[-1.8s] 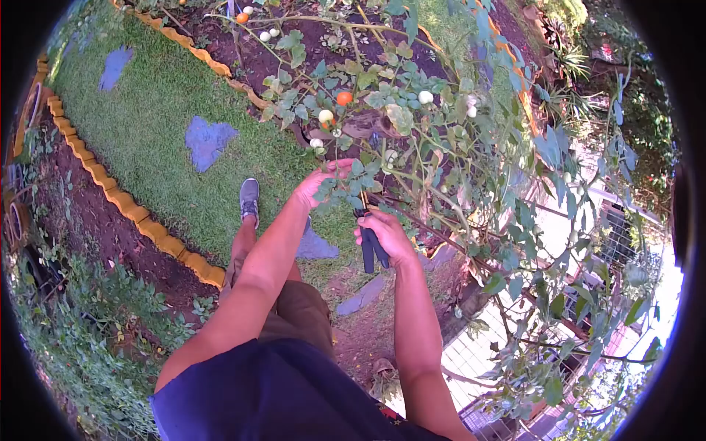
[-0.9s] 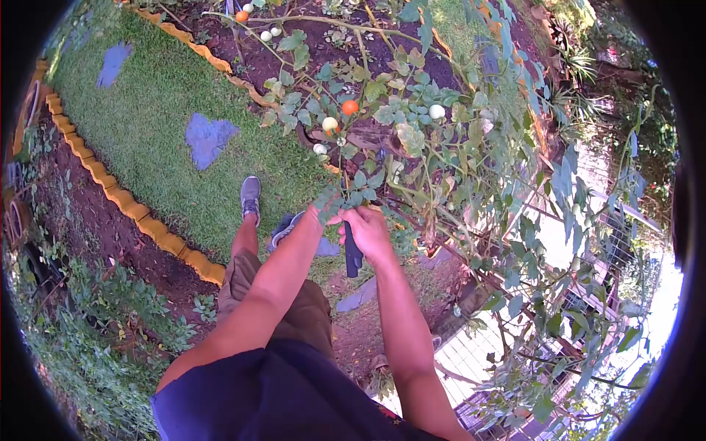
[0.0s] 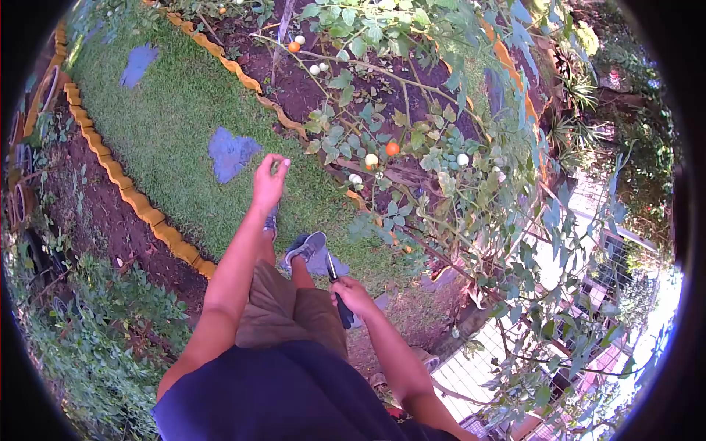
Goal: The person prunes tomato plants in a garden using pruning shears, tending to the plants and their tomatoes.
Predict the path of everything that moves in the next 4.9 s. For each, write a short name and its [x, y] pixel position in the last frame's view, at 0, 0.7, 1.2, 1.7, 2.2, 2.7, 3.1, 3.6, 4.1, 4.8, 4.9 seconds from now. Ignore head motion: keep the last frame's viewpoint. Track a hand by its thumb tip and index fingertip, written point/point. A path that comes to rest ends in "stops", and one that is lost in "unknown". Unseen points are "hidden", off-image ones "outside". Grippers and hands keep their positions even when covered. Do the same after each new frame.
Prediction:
black-handled pruning shears: [338, 290] [337, 146] [342, 143] [347, 140] [325, 188] [337, 145] [332, 125] [331, 122] [325, 173] [330, 148] [331, 145]
small bunch of green tomato leaves: hidden hidden hidden hidden [272, 174] [302, 119] [312, 121] [311, 118] [266, 150] [318, 132] [319, 130]
left hand: [289, 162]/[283, 161] [330, 144]/[332, 144] [337, 139]/[333, 141] [335, 143]/[333, 143] [277, 178]/[274, 170] [317, 119]/[304, 118] [318, 126]/[311, 118] [313, 125]/[308, 116] [273, 154]/[266, 149] [323, 135]/[322, 125] [323, 132]/[321, 123]
right hand: [332, 285]/[331, 289] [355, 138]/[329, 130] [361, 133]/[337, 125] [363, 133]/[339, 125] [341, 179]/[315, 175] [326, 136]/[338, 149] [318, 119]/[341, 130] [319, 114]/[340, 122] [315, 165]/[321, 175] [323, 130]/[337, 144] [324, 128]/[338, 143]

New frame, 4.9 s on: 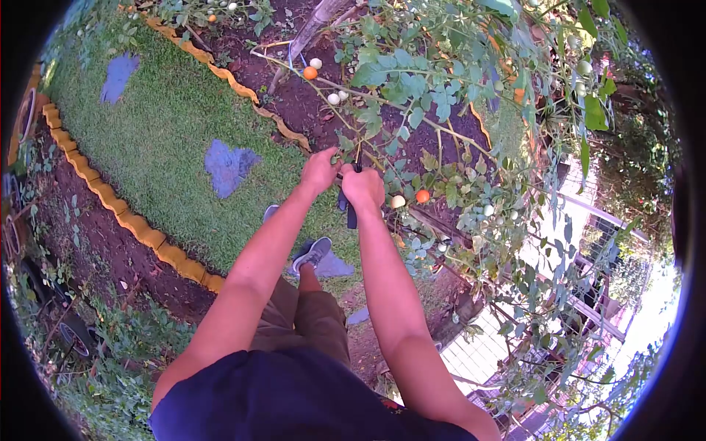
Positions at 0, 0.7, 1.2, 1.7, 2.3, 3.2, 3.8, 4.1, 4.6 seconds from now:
black-handled pruning shears: [354, 183] [349, 196] [361, 311] [364, 331] [377, 330] [371, 323] [360, 338] [411, 313] [437, 224]
small bunch of green tomato leaves: [335, 159] [314, 163] [218, 251] [270, 176] hidden hidden hidden hidden hidden
left hand: [340, 163]/[337, 151] [319, 174]/[310, 166] [231, 255]/[216, 249] [280, 187]/[270, 183] [284, 217]/[277, 202] [252, 290]/[247, 277] [334, 207]/[340, 188] [471, 183]/[484, 175] [470, 180]/[477, 175]
right hand: [347, 167]/[360, 178] [344, 183]/[352, 191] [352, 314]/[362, 312] [357, 332]/[363, 331] [371, 332]/[374, 330] [367, 321]/[369, 322] [362, 329]/[357, 326] [417, 311]/[404, 298] [458, 215]/[431, 209]

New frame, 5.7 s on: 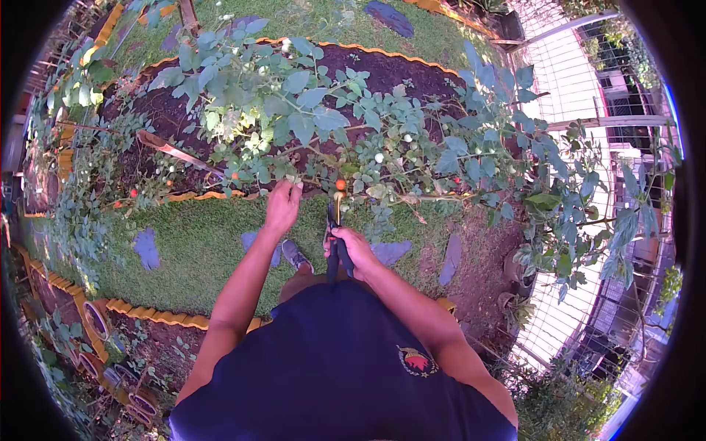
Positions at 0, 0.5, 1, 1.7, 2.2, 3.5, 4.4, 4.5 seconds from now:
black-handled pruning shears: [336, 238] [336, 203] [338, 196] [339, 186] [335, 215] [354, 244] stops
left hand: [297, 188]/[296, 182] [331, 160]/[348, 149] [327, 157]/[334, 150] [328, 160]/[346, 149] [303, 187]/[315, 171] [332, 192]/[339, 182] [343, 186]/[345, 176] [343, 189]/[343, 180]
right hand: [335, 228]/[328, 233] [340, 193]/[328, 197] [341, 192]/[330, 187] [349, 174]/[332, 183] [337, 211]/[330, 213] [350, 240]/[349, 241] [354, 246]/[355, 241] [352, 242]/[354, 235]

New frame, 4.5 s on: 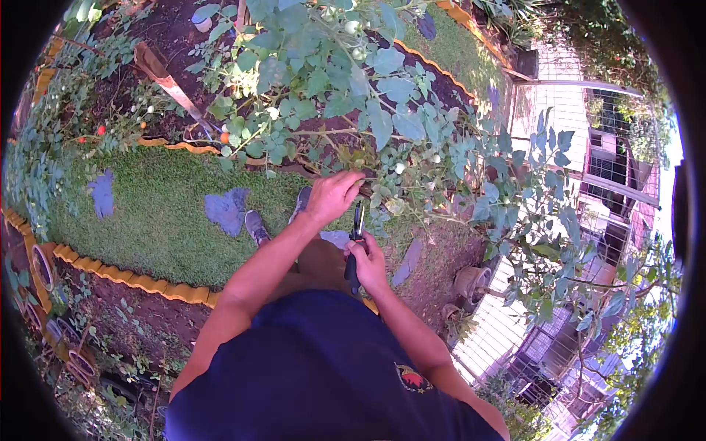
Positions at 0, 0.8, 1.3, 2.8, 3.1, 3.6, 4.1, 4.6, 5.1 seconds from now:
black-handled pruning shears: [356, 243] [362, 217] [358, 239] [354, 272] [393, 273] [407, 266] [407, 242] [402, 233] [404, 225]
bunch of yellowish tomato leaf sprigs: hidden hidden [325, 220] [278, 260] hidden hidden hidden hidden hidden
left hand: [358, 185]/[361, 176] [358, 182]/[360, 174] [326, 223]/[328, 213] [285, 265]/[281, 260] [387, 268]/[410, 253] [410, 235]/[425, 219] [423, 219]/[435, 210] [431, 217]/[438, 207] [435, 218]/[441, 208]
right hand: [351, 243]/[352, 235] [359, 213]/[356, 215] [349, 241]/[358, 228] [350, 273]/[350, 263] [389, 278]/[390, 266] [405, 272]/[405, 258] [402, 250]/[405, 240] [397, 240]/[405, 229] [396, 236]/[403, 225]

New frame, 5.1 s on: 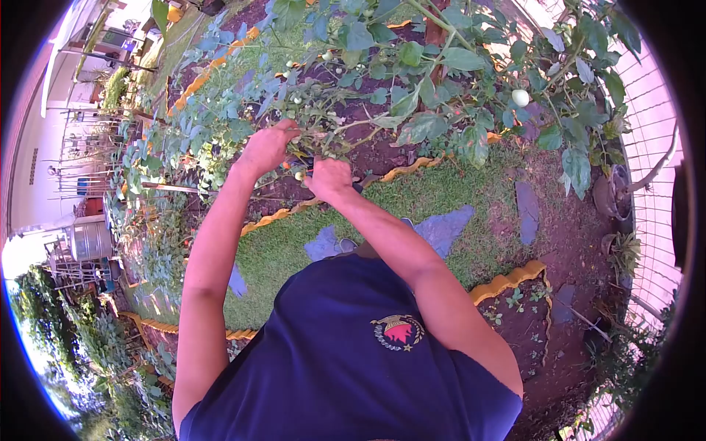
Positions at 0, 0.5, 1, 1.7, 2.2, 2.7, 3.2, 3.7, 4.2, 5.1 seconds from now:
black-handled pruning shears: [314, 168] [348, 192] [392, 215] [392, 232] [367, 251] [332, 256] [323, 217] [319, 204] [325, 229] [426, 268]
bunch of yellowish tomato leaf sprigs: hidden [229, 171] [257, 245] [288, 261] [271, 263] [276, 235] [283, 236] [288, 237] [293, 238] hidden
left hand: [279, 147]/[297, 134] [243, 169]/[245, 154] [273, 245]/[262, 250] [291, 254]/[288, 253] [274, 253]/[274, 256] [278, 233]/[281, 234] [297, 214]/[300, 200] [302, 203]/[306, 187] [294, 237]/[297, 239] [296, 192]/[285, 187]
right hand: [308, 179]/[320, 167] [344, 201]/[354, 185] [384, 222]/[393, 215] [382, 238]/[394, 230] [358, 257]/[370, 251] [323, 262]/[337, 254] [314, 215]/[326, 215] [306, 199]/[322, 196] [315, 233]/[330, 229] [414, 267]/[429, 263]

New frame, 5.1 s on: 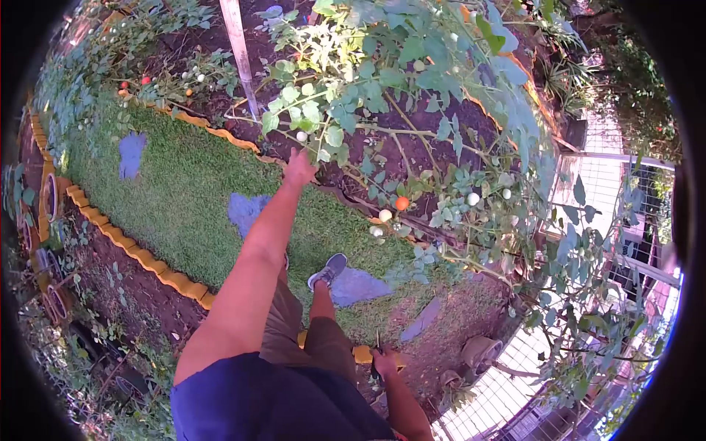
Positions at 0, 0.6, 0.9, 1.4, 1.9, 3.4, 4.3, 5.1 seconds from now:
black-handled pruning shears: [378, 356] [379, 336] [371, 320] [317, 294] [282, 215] [260, 151] [269, 165] [249, 146]
small dry tomato twig: hidden hidden hidden hidden [267, 123] [245, 127] [226, 146] hidden
left hand: [312, 171]/[304, 151] [278, 253]/[271, 234] [264, 294]/[261, 283] [231, 199]/[233, 195] [265, 122]/[262, 126] [243, 131]/[239, 139] [227, 146]/[223, 146] [244, 111]/[244, 110]
right hand: [371, 350]/[379, 350] [369, 335]/[377, 335] [360, 323]/[373, 322] [306, 296]/[315, 292] [276, 209]/[278, 212] [254, 159]/[271, 141] [259, 168]/[273, 156] [260, 125]/[235, 135]

